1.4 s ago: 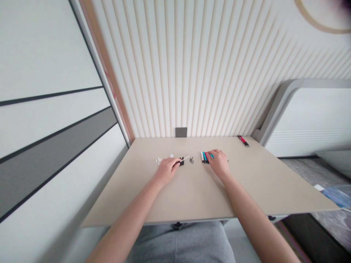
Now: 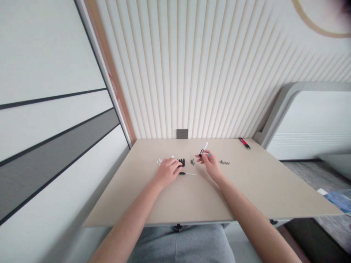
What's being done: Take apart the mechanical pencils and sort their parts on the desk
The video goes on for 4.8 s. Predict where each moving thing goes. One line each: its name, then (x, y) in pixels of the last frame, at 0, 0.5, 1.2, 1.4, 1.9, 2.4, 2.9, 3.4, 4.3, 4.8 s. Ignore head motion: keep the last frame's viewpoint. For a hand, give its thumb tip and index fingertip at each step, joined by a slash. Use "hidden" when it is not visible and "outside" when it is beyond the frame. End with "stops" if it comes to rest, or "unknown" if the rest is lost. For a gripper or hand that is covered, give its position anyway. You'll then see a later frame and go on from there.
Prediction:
white pencil barrel with black end: (205, 149) (196, 156) (187, 165) (187, 165) (186, 165) (187, 165) (197, 154) (196, 153) (193, 157) (192, 158)
black pencil grip with thin white inner tube: (185, 173) (185, 173) (185, 173) (185, 173) (185, 173) (185, 173) (185, 173) (184, 167) (178, 160) (178, 160)
left hand: (181, 167)/(182, 167) (166, 164)/(166, 164) (176, 166)/(179, 166) (179, 166)/(181, 167) (179, 167)/(181, 164) (181, 167)/(181, 166) (182, 169)/(182, 165) (179, 168)/(180, 167) (174, 163)/(175, 162) (175, 164)/(175, 163)
right hand: (203, 153)/(201, 153) (198, 159)/(195, 158) (193, 165)/(190, 164) (193, 165)/(190, 165) (193, 165)/(190, 165) (193, 166)/(190, 166) (198, 159)/(195, 158) stops

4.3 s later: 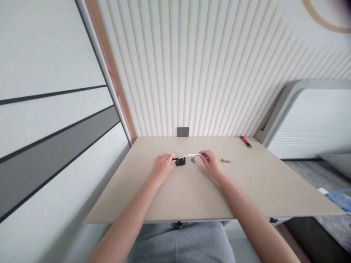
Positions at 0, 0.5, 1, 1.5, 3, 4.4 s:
white pencil barrel with black end: (194, 155) (193, 156) (190, 161) (189, 163) (189, 160) (182, 170)
right hand: (202, 156)/(199, 155) (201, 157)/(198, 156) (196, 161)/(194, 160) (197, 159)/(199, 170) (197, 161)/(194, 158) (183, 183)/(180, 163)

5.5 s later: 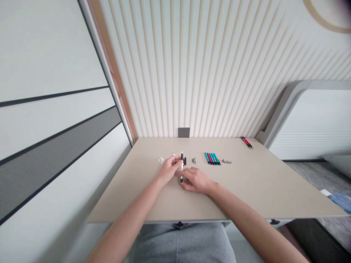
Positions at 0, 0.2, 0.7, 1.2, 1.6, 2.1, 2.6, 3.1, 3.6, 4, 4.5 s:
white pencil barrel with black end: (182, 170) (181, 171) (176, 161) (177, 164) (177, 164) (177, 165) (178, 165) (180, 166) (186, 159) (187, 160) (185, 157)
black pencil grip with thin white inner tube: (182, 156) (183, 157) (184, 156) (186, 160) (186, 160) (186, 163) (187, 164) (188, 164) (196, 158) (197, 160) (195, 157)
left hand: (184, 162)/(183, 160) (184, 162)/(184, 160) (180, 161)/(181, 158) (180, 164)/(180, 163) (180, 164)/(180, 164) (180, 166)/(180, 165) (181, 166)/(181, 166) (182, 167)/(182, 166) (178, 162)/(178, 161) stops
right hand: (183, 184)/(179, 178) (181, 186)/(179, 176) (202, 158)/(199, 156) (224, 159)/(222, 160) (226, 159)/(222, 157) (197, 160)/(195, 157) (193, 164)/(193, 162) (193, 165)/(190, 164) (201, 159)/(199, 157) (201, 157)/(201, 167) (201, 158)/(198, 156)

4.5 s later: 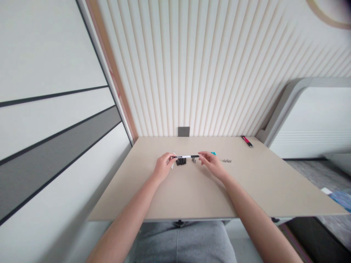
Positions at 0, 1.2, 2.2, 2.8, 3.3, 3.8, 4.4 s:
black pencil grip with thin white inner tube: (195, 156) (195, 156) (196, 158) (186, 167) (185, 177) (187, 168) (188, 168)
left hand: (176, 159)/(177, 158) (176, 159)/(177, 158) (177, 159)/(177, 158) (185, 163)/(184, 155) (191, 170)/(189, 171) (191, 173)/(187, 171) (191, 176)/(185, 173)
right hand: (201, 157)/(198, 155) (201, 157)/(199, 154) (202, 157)/(202, 167) (187, 173)/(191, 181) (189, 164)/(189, 153) (190, 162)/(195, 147) (191, 162)/(194, 147)

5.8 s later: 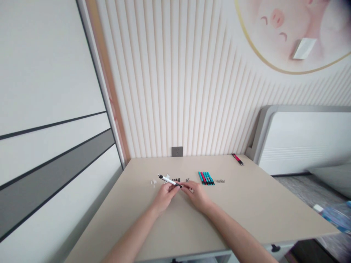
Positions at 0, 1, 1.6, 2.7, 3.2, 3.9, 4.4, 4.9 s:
white pencil barrel with black end: (167, 180) (233, 157) (233, 156) (232, 159) stops
black pencil grip with thin white inner tube: (179, 186) (238, 163) (237, 161) (237, 164) stops
teal pencil barrel with black end: (201, 178) (201, 178) (201, 178) (201, 178) (201, 178) (197, 177) (197, 171) (201, 169)
left hand: (181, 186)/(181, 183) (182, 191)/(184, 195) (185, 195)/(187, 198) (166, 182)/(168, 183) (156, 179)/(157, 177) (155, 180)/(155, 180) (157, 188)/(154, 188) (156, 187)/(155, 188)
right hand: (182, 189)/(178, 187) (240, 165)/(241, 168) (239, 163)/(241, 164) (198, 168)/(195, 167) (200, 178)/(200, 175) (200, 178)/(199, 178) (200, 172)/(196, 171) (202, 169)/(200, 169)

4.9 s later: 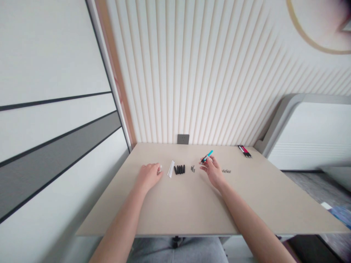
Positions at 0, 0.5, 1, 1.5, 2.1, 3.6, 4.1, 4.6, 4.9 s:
teal pencil barrel with black end: (207, 156) (203, 158) (200, 161) (194, 166) (185, 171) (186, 171) (186, 173) (199, 158) (197, 159)
left hand: (161, 171)/(160, 171) (160, 171)/(161, 169) (167, 168)/(169, 168) (178, 170)/(179, 171) (179, 172)/(180, 171) (180, 171)/(179, 173) (180, 172)/(178, 173) (173, 173)/(174, 173) (172, 173)/(172, 174)
right hand: (209, 157)/(205, 157) (205, 159)/(206, 155) (202, 162)/(204, 153) (197, 166)/(197, 163) (193, 172)/(192, 170) (192, 175)/(187, 173) (190, 178)/(186, 176) (199, 162)/(198, 161) (197, 164)/(197, 162)

